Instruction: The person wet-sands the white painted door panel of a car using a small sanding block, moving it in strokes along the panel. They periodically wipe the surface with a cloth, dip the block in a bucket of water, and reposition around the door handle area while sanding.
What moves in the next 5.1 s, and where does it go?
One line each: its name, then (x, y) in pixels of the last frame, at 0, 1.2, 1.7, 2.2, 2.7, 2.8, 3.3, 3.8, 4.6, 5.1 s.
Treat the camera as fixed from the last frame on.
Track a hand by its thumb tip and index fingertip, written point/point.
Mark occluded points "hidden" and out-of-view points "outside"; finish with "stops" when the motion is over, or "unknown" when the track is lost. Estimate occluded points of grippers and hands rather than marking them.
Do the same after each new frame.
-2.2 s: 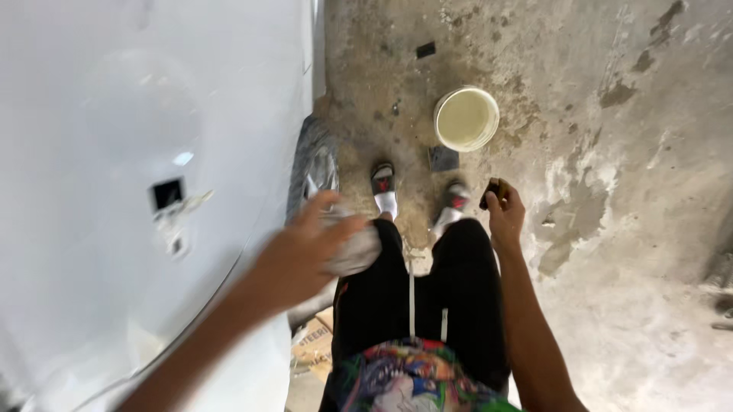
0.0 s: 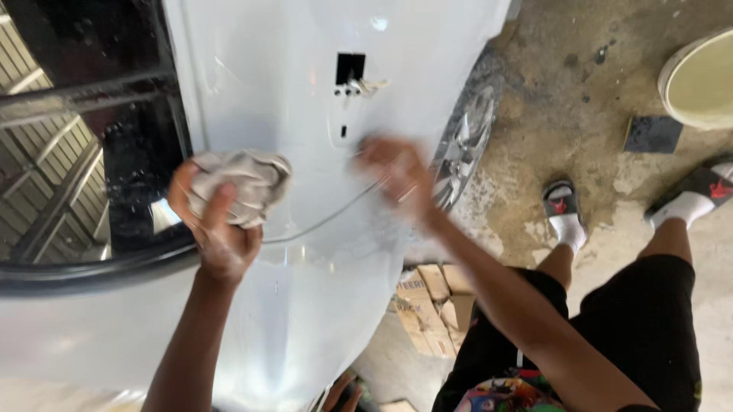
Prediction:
crumpled grey cloth: (240, 185) (247, 199) (269, 143) (262, 141) (259, 145) (257, 145) (252, 167) (248, 164) (253, 166) (232, 169)
small black sanding block: (366, 153) (394, 25) (403, 23) (363, 173) (393, 114) (453, 8) (442, 50) (381, 170) (410, 156) (394, 104)
left hand: (251, 199)/(226, 187) (273, 209)/(236, 201) (289, 170)/(246, 128) (280, 167)/(240, 125) (282, 173)/(237, 128) (282, 176)/(232, 128) (279, 198)/(224, 152) (268, 182)/(222, 147) (275, 183)/(221, 152) (253, 198)/(196, 162)
right hand: (380, 154)/(364, 140) (411, 83)/(401, 58) (398, 88)/(400, 57) (387, 141)/(378, 122) (409, 120)/(401, 94) (435, 46)/(442, 16) (429, 79)/(440, 46) (408, 145)/(406, 112) (423, 139)/(429, 95) (400, 122)/(398, 80)

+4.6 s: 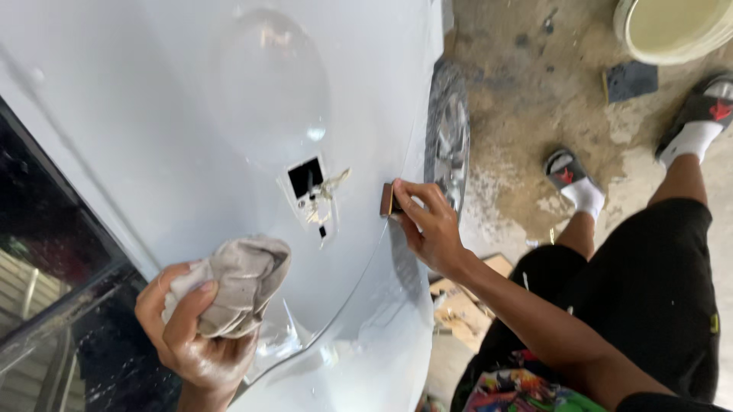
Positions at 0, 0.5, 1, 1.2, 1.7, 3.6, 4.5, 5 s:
crumpled grey cloth: (238, 284) (220, 291) (214, 277) (226, 271) (227, 274) (133, 176) (184, 167) (192, 163)
small black sanding block: (392, 200) (357, 161) (350, 57) (358, 217) (330, 8) (400, 48) (428, 9) (411, 93)
left hand: (266, 289)/(201, 286) (250, 311)/(182, 300) (231, 290)/(165, 278) (237, 282)/(181, 271) (238, 283)/(183, 275) (173, 195)/(91, 174) (224, 188)/(143, 138) (229, 181)/(147, 135)
right hand: (399, 179)/(389, 140) (370, 173)/(352, 140) (361, 106)/(356, 74) (362, 175)/(355, 153) (352, 71)/(330, 26) (392, 76)/(389, 55) (408, 21)/outside (408, 30)/outside

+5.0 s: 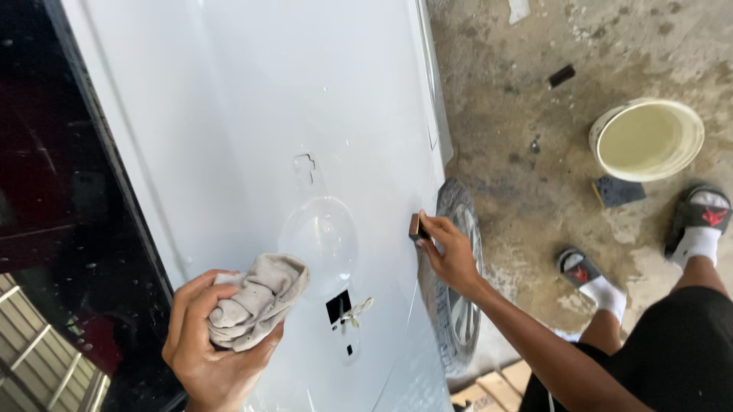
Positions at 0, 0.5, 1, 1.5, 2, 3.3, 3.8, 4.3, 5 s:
crumpled grey cloth: (258, 301) (340, 235) (377, 223) (375, 229) (369, 211) (356, 223) (359, 218) (361, 217) (371, 229)
small black sanding block: (419, 228) (419, 227) (430, 147) (431, 171) (412, 252) (420, 178) (432, 136) (426, 186) (418, 138)
left hand: (281, 312)/(233, 284) (335, 267)/(317, 233) (375, 250)/(371, 208) (373, 255)/(373, 212) (361, 222)/(380, 210) (364, 227)/(370, 210) (362, 221)/(368, 215) (370, 226)/(365, 221) (369, 215)/(362, 218)
right hand: (414, 184)/(406, 159) (411, 220)/(410, 188) (422, 168)/(419, 152) (421, 177)/(417, 159) (417, 232)/(411, 203) (419, 183)/(413, 167) (429, 154)/(422, 145) (427, 179)/(418, 156) (415, 163)/(414, 142)

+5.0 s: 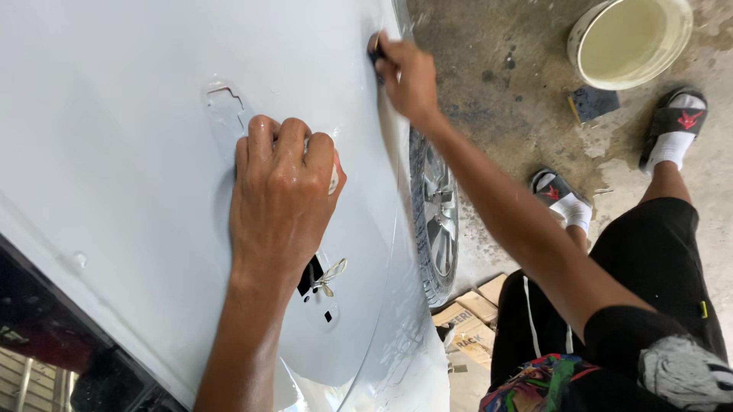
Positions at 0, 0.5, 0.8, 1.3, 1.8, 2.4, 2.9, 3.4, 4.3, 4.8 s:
crumpled grey cloth: (330, 172) (330, 148) (317, 137) (333, 168) (300, 128) (289, 126) (287, 141) (265, 133) (279, 125) (288, 129)
small black sanding block: (377, 51) (375, 156) (358, 48) (371, 193) (363, 180) (350, 143) (362, 93) (373, 50) (339, 72) (368, 175)
left hand: (325, 154)/(315, 159) (335, 143)/(323, 143) (337, 139)/(322, 144) (339, 153)/(316, 163) (328, 123)/(312, 132) (325, 123)/(307, 134) (314, 129)/(304, 145) (300, 125)/(299, 134) (316, 116)/(306, 132) (320, 114)/(310, 125)
right hand: (376, 85)/(373, 57) (379, 138)/(365, 108) (375, 95)/(356, 50) (378, 167)/(362, 137) (360, 146)/(341, 120) (365, 159)/(340, 128) (347, 138)/(328, 114) (355, 34)/(356, 43) (353, 85)/(347, 49) (357, 139)/(348, 102)

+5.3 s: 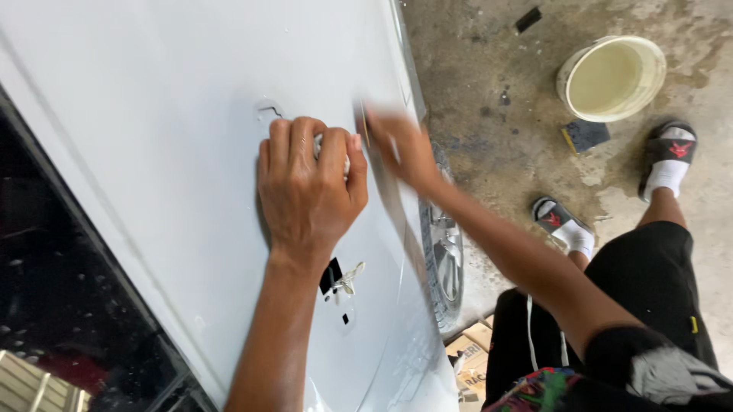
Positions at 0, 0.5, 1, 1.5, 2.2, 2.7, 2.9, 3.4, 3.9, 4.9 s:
crumpled grey cloth: (324, 150) (349, 142) (353, 113) (367, 105) (596, 82) (555, 85) (385, 140) (232, 208) (263, 193) (272, 213)
small black sanding block: (365, 121) (444, 265) outside outside (674, 72) (686, 89) (663, 130) (413, 149) (372, 141) (391, 86)
left hand: (353, 138)/(340, 149) (360, 141)/(335, 135) (361, 117)/(340, 89) (389, 119)/(381, 89) (619, 76)/(607, 52) (568, 100)/(568, 72) (409, 173)/(421, 129) (270, 223)/(222, 206) (299, 213)/(254, 189) (309, 233)/(263, 206)
right hand: (370, 136)/(363, 117) (440, 248)/(430, 230) outside outside (633, 62)/(618, 43) (637, 83)/(623, 71) (602, 122)/(593, 105) (401, 159)/(393, 124) (362, 139)/(359, 118) (385, 90)/(377, 89)

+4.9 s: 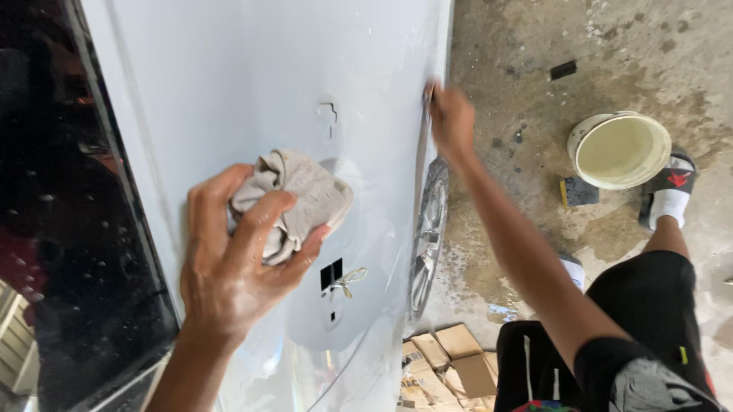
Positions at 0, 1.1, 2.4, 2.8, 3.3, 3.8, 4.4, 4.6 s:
crumpled grey cloth: (293, 203) (294, 198) (295, 189) (298, 186) (300, 187) (299, 185) (245, 161) (253, 156)
small black sanding block: (431, 100) (420, 142) (401, 105) (401, 56) (371, 91) (354, 159) (362, 70) (357, 152)
left hand: (322, 231)/(289, 195) (321, 222)/(293, 190) (324, 218)/(293, 183) (325, 211)/(296, 179) (319, 208)/(291, 178) (314, 204)/(285, 179) (261, 174)/(209, 165) (272, 170)/(219, 159)
right hand: (423, 102)/(416, 98) (417, 131)/(411, 122) (394, 142)/(392, 115) (398, 105)/(397, 74) (382, 121)/(377, 78) (369, 153)/(356, 117) (365, 113)/(367, 75) (370, 134)/(361, 98)

